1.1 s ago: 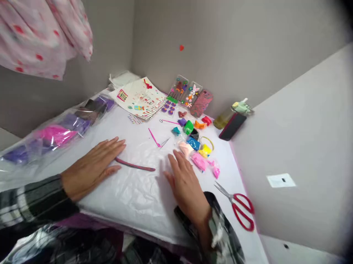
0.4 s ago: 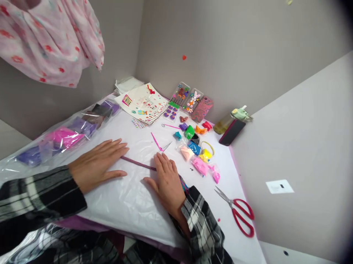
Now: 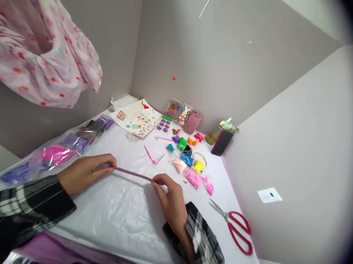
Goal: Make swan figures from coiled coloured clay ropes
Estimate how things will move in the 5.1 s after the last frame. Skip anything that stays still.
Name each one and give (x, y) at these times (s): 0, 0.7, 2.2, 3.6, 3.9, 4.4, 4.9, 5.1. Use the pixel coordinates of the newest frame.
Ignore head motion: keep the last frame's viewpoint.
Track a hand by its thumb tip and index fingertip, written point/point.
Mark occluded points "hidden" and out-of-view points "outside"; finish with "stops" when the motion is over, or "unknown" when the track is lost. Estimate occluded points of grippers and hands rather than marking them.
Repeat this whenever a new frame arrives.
mauve clay rope: (132, 173) (169, 155) (154, 150) (150, 155) stops
left hand: (118, 170)/(116, 170) (147, 146)/(147, 146) (168, 154)/(169, 158) (169, 164)/(168, 163) (170, 164)/(168, 163) (170, 165)/(169, 166) (169, 164)/(168, 164) (169, 163)/(168, 163)
right hand: (154, 184)/(152, 182) (195, 166)/(192, 164) (178, 164)/(177, 164) (171, 168)/(172, 166) (176, 166)/(174, 163) (170, 167)/(169, 168) (172, 168)/(174, 165) (173, 168)/(173, 166)

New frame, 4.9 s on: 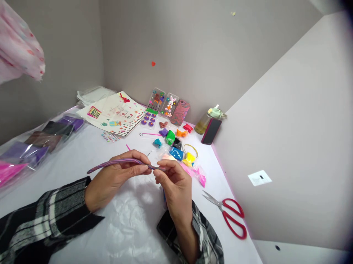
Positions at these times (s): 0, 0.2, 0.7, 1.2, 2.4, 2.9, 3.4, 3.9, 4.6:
mauve clay rope: (125, 161) (124, 160) (125, 159) (125, 162) (128, 166) (128, 165) (127, 163) (128, 165) (131, 172)
left hand: (150, 166)/(150, 165) (150, 164)/(150, 164) (148, 162)/(147, 164) (149, 166)/(149, 166) (151, 170)/(151, 168) (151, 170)/(151, 169) (148, 165)/(148, 167) (149, 166)/(149, 170) (153, 172)/(149, 177)
right hand: (154, 170)/(157, 166) (156, 170)/(157, 167) (158, 168)/(157, 169) (152, 171)/(153, 167) (161, 167)/(160, 161) (155, 170)/(154, 169) (150, 174)/(148, 169) (151, 173)/(150, 170) (152, 171)/(155, 170)

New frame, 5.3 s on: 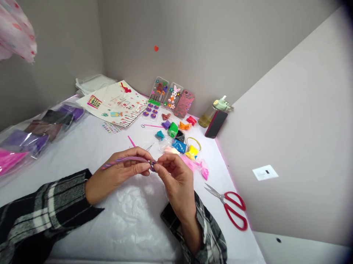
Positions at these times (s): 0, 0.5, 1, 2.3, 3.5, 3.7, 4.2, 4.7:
mauve clay rope: (135, 158) (134, 160) (136, 160) (142, 156) (150, 158) (151, 161) (147, 162) (152, 160)
left hand: (153, 163)/(153, 163) (150, 158)/(151, 160) (151, 159)/(152, 162) (147, 156)/(147, 159) (145, 156)/(144, 159) (148, 166)/(148, 160) (148, 166)/(150, 161) (146, 161)/(149, 157)
right hand: (154, 165)/(156, 163) (150, 167)/(150, 161) (150, 168)/(151, 160) (146, 168)/(146, 166) (157, 159)/(151, 161) (157, 160)/(151, 163) (151, 165)/(147, 170) (153, 164)/(150, 166)

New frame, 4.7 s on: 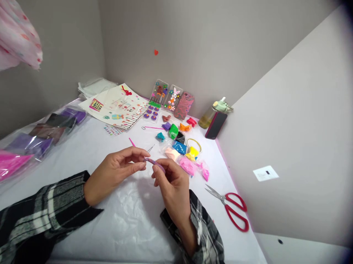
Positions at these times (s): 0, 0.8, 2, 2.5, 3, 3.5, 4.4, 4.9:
mauve clay rope: (153, 162) (150, 163) (148, 167) (148, 164) (147, 165) (145, 168) (142, 174) (144, 172)
left hand: (147, 163)/(150, 159) (146, 159)/(148, 158) (146, 164)/(142, 161) (146, 170)/(144, 159) (144, 168)/(147, 163) (144, 171)/(144, 167) (146, 177)/(148, 176) (144, 173)/(151, 170)
right hand: (154, 166)/(151, 168) (153, 167)/(150, 169) (150, 168)/(144, 169) (153, 167)/(148, 169) (151, 167)/(147, 170) (147, 170)/(143, 172) (141, 175)/(141, 177) (149, 169)/(142, 170)

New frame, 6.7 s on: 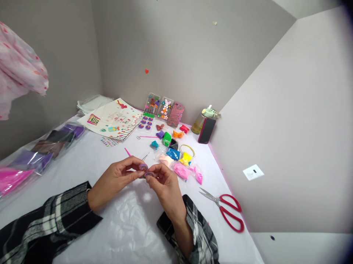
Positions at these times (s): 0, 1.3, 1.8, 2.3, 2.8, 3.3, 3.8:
mauve clay rope: (146, 171) (146, 169) (144, 171) (143, 168) (136, 175) (109, 188) hidden
left hand: (146, 171)/(146, 170) (145, 176)/(144, 176) (143, 173)/(143, 171) (140, 165)/(142, 166) (135, 169)/(139, 165) (109, 191)/(117, 182) (133, 188)/(134, 162)
right hand: (145, 177)/(148, 174) (145, 173)/(146, 172) (148, 169)/(145, 170) (145, 172)/(147, 170) (140, 177)/(141, 176) (136, 194)/(133, 197) (177, 201)/(165, 197)

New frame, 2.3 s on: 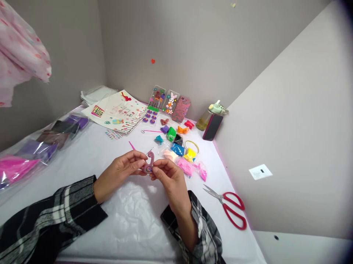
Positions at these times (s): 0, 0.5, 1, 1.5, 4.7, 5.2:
mauve clay rope: (150, 163) (143, 170) (114, 181) hidden (118, 173) (118, 173)
teal and pink marbled clay piece: hidden hidden (175, 190) (171, 195) hidden outside
clear plastic bag of clay packs: (41, 144) (41, 144) (41, 144) (41, 144) outside (3, 151)
left hand: (147, 160)/(148, 161) (142, 163)/(145, 160) (115, 184)/(122, 175) (138, 182)/(139, 156) unknown
right hand: (152, 167)/(153, 165) (147, 172)/(148, 171) (143, 189)/(140, 192) (182, 197)/(170, 191) outside (31, 215)/(6, 191)

